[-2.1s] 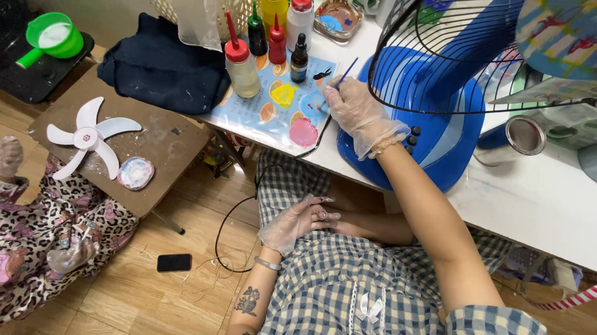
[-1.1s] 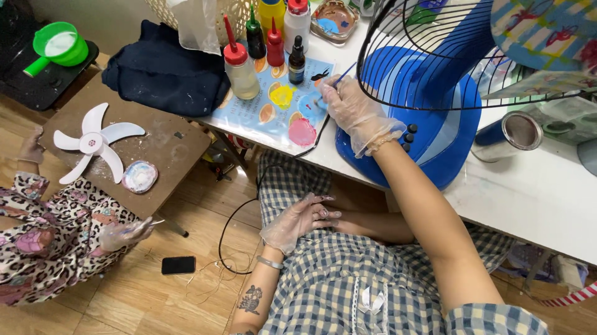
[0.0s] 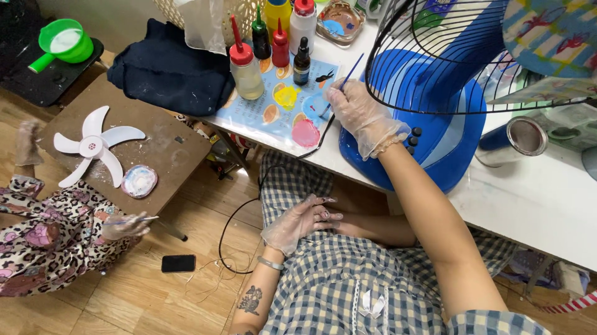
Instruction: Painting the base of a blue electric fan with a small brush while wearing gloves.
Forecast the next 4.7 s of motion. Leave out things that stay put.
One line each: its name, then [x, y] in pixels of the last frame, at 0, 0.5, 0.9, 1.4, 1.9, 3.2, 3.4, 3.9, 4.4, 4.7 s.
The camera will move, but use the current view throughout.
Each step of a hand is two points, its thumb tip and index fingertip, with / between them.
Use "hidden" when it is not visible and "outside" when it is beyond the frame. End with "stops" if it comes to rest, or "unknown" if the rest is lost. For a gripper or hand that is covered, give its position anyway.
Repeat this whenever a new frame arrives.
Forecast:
small blue paintbrush: [343, 84] [340, 85] [340, 121] [526, 143] [526, 120] [524, 117] [520, 119] [517, 122] stops
right hand: [330, 90]/[325, 98] [331, 86]/[326, 92] [328, 126]/[326, 121] [509, 132]/[501, 137] [495, 114]/[492, 115] [496, 113]/[490, 116] [495, 117]/[489, 118] [492, 117]/[486, 118] [496, 119]/[488, 118] [491, 117]/[485, 116]

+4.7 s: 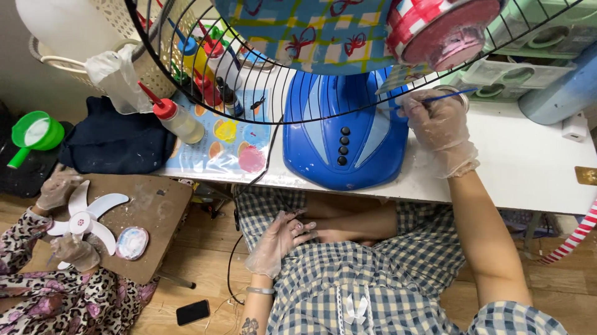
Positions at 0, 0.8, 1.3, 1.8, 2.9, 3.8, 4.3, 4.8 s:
small blue paintbrush: [433, 100] [445, 94] hidden hidden hidden [319, 176] [276, 116] [276, 117]
blue electric fan: [353, 97] [353, 97] [350, 95] [353, 96] [371, 101] [377, 103] stops
left hand: [282, 212]/[298, 212] [304, 220]/[308, 223] [364, 228]/[319, 181] [376, 229]/[324, 178] [356, 224]/[308, 167] [331, 192]/[322, 179] [333, 189]/[331, 181] [335, 189]/[332, 181]
right hand: [409, 100]/[405, 100] [433, 87]/[419, 89] [368, 87]/[374, 87] [378, 89]/[383, 85] [401, 101]/[414, 86] [291, 166]/[277, 161] [268, 110]/[273, 120] [263, 111]/[270, 122]

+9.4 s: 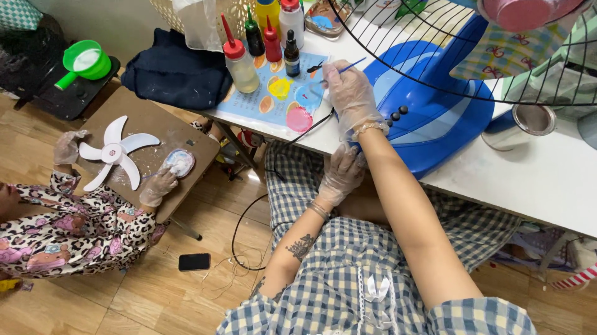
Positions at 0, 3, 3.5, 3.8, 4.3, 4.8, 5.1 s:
small blue paintbrush: [339, 73] hidden [517, 165] [516, 142] [502, 132] [496, 132] [490, 131]
left hand: [363, 170]/[366, 156] [360, 168]/[360, 152] [364, 167]/[365, 154] [364, 178]/[362, 156] [392, 189]/[402, 168] [382, 184]/[394, 171] [380, 187]/[391, 174]

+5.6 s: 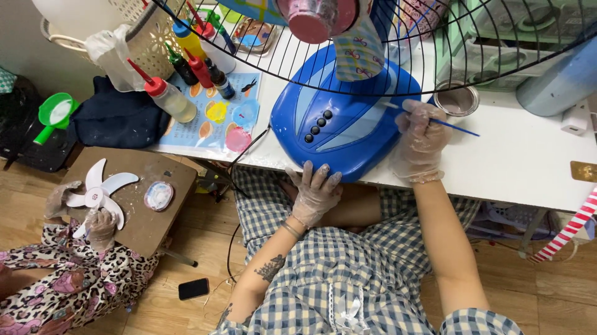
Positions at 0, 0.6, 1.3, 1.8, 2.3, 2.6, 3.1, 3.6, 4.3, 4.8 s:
small blue paintbrush: [430, 119] [464, 88] [367, 150] [240, 90] [251, 90] stops
right hand: [413, 107]/[399, 107] [464, 91]/[477, 106] [356, 141]/[354, 133] [229, 91]/[236, 95] [242, 89]/[246, 96] [244, 87]/[247, 96] stops

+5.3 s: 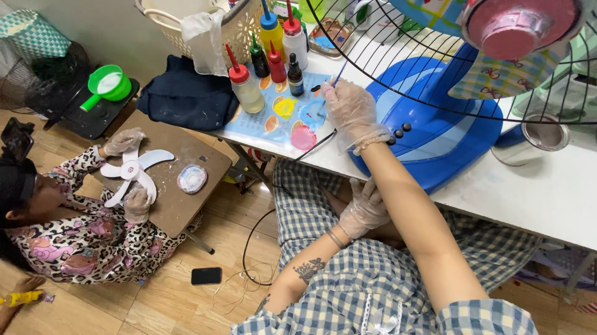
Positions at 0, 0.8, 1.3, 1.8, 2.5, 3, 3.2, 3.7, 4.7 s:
small blue paintbrush: [332, 87] [328, 91] [330, 89] [331, 88] [345, 133] [537, 150] [528, 138] [506, 148] [500, 147]
left hand: [393, 206]/[397, 193] [397, 205]/[395, 193] [396, 207]/[399, 193] [396, 205]/[398, 192] [395, 211]/[396, 200] [385, 200]/[398, 189] [385, 198]/[397, 188] [403, 201]/[413, 189] [404, 198]/[416, 188]
right hand: [326, 85]/[329, 93] [321, 86]/[322, 95] [322, 87]/[323, 93] [324, 89]/[329, 96] [329, 133]/[324, 134] [534, 138]/[508, 137] [524, 127]/[496, 132] [498, 135]/[485, 133] [487, 137]/[480, 131]

